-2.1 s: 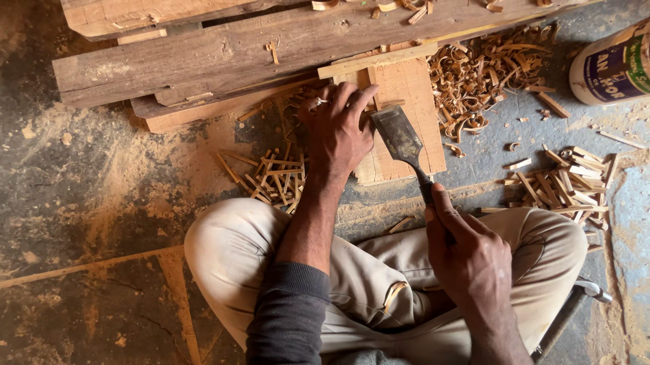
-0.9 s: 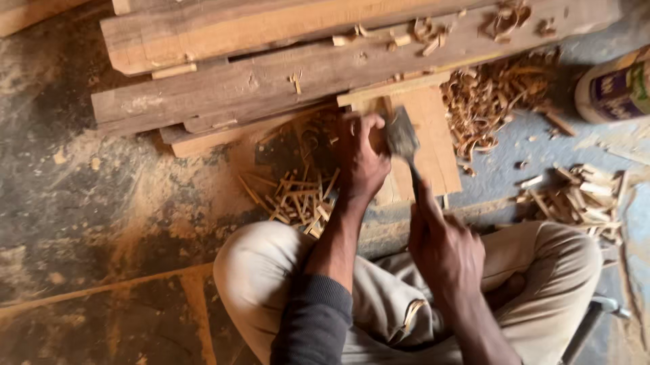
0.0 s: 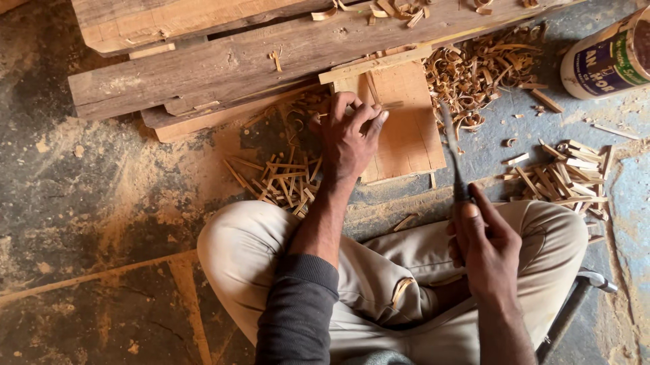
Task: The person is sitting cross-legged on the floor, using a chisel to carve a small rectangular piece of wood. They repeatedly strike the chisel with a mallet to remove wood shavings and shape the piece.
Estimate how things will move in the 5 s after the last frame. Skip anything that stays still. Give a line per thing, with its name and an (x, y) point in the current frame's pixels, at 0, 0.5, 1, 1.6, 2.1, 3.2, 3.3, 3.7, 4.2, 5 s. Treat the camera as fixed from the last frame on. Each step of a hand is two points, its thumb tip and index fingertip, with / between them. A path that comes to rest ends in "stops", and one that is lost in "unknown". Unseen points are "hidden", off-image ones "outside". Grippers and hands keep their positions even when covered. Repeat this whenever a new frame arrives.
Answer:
wide steel chisel: (454, 157) (438, 146) (413, 158) (407, 160) (399, 145) (457, 122) (465, 132) (464, 125) (458, 135) (413, 159)
left hand: (386, 114)/(373, 115) (379, 115)/(371, 94) (375, 130)/(371, 93) (364, 128)/(374, 95) (382, 121)/(384, 115) (382, 109)/(368, 103) (382, 109)/(369, 104) (373, 109)/(362, 116) (380, 110)/(369, 91) (378, 125)/(374, 98)
right hand: (470, 207)/(472, 186) (452, 200)/(465, 174) (431, 210)/(435, 180) (419, 213)/(428, 184) (404, 195)/(413, 161) (474, 166)/(463, 143) (479, 179)/(472, 154) (474, 175)/(472, 152) (466, 182)/(471, 157) (424, 207)/(432, 178)

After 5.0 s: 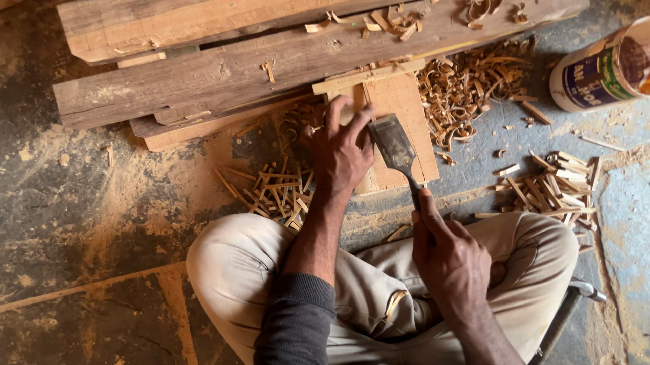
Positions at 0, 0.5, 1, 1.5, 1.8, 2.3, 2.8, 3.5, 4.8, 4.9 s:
wide steel chisel: (406, 170) (397, 150) (397, 162) (385, 131) (435, 154) (383, 152) (367, 144) (358, 147) (352, 146) (352, 137)
small thin wooden stick: hidden hidden hidden hidden hidden hidden hidden (527, 185) (591, 190) (511, 152)
left hand: (371, 135)/(367, 108) (368, 141)/(370, 116) (373, 134)/(376, 129) (373, 128)/(374, 121) (372, 126)/(364, 111) (298, 189)/(276, 157) (483, 194)/(497, 187) (514, 185)/(510, 182) (558, 201)/(556, 189) (471, 182)/(486, 163)
right hand: (417, 219)/(425, 190) (403, 199)/(411, 167) (398, 211)/(410, 177) (383, 176)/(396, 142) (448, 187)/(443, 164) (394, 209)/(392, 173) (375, 201)/(375, 166) (372, 206)/(369, 170) (373, 205)/(372, 175) (377, 204)/(377, 176)

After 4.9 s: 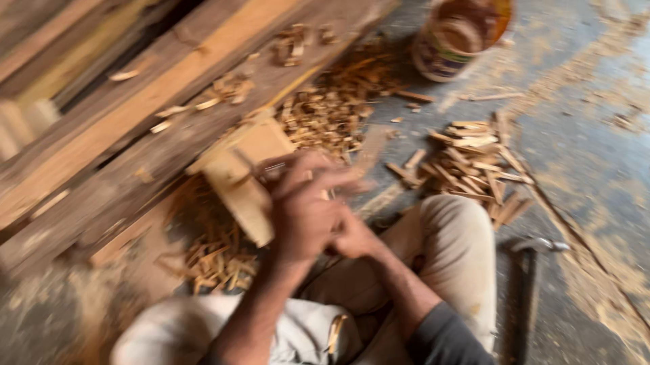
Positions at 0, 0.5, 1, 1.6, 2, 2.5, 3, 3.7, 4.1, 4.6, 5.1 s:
wide steel chisel: (266, 180) (314, 162) (320, 160) (325, 165) (332, 185) (335, 190) (310, 199) (313, 208) (301, 209) (300, 207) (288, 195)
small thin wooden stick: (368, 157) (257, 156) (256, 152) (265, 142) (265, 143) (265, 143) (265, 143) (278, 149) (267, 148) (271, 148) (265, 144)
left hand: (348, 197)/(345, 178) (276, 176)/(257, 187) (286, 174)/(255, 157) (286, 169)/(274, 153) (283, 174)/(276, 156) (283, 172)/(274, 157) (283, 173)/(271, 154) (298, 172)/(291, 185) (284, 167)/(274, 165) (289, 172)/(274, 168) (286, 164)/(283, 172)
right hand: (312, 232)/(308, 204) (331, 216)/(329, 181) (346, 209)/(337, 180) (357, 210)/(361, 178) (361, 233)/(366, 198) (367, 239)/(371, 204) (343, 247)/(339, 210) (327, 266)/(326, 229) (322, 260)/(313, 224) (319, 258)/(314, 223) (305, 242)/(299, 208)

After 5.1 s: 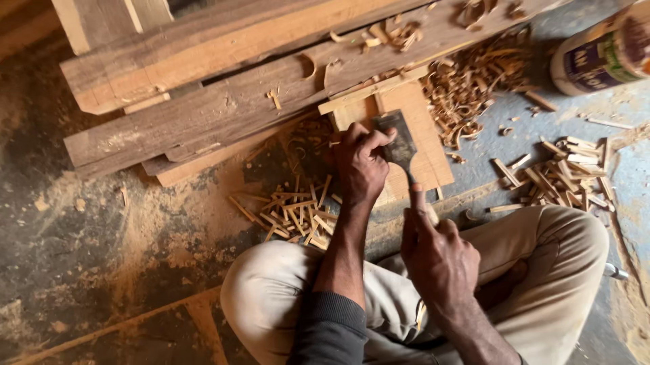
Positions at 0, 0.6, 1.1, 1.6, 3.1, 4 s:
wide steel chisel: (405, 164) (397, 139) (396, 141) (471, 149) (421, 178) (418, 182)
left hand: (393, 132)/(390, 139) (387, 136)/(382, 138) (389, 135)/(382, 138) (387, 130)/(377, 129) (376, 153)/(374, 115) (383, 158)/(381, 114)
right hand: (409, 216)/(415, 180) (402, 193)/(410, 159) (397, 187)/(405, 153) (477, 194)/(463, 179) (448, 230)/(451, 198) (436, 234)/(444, 203)

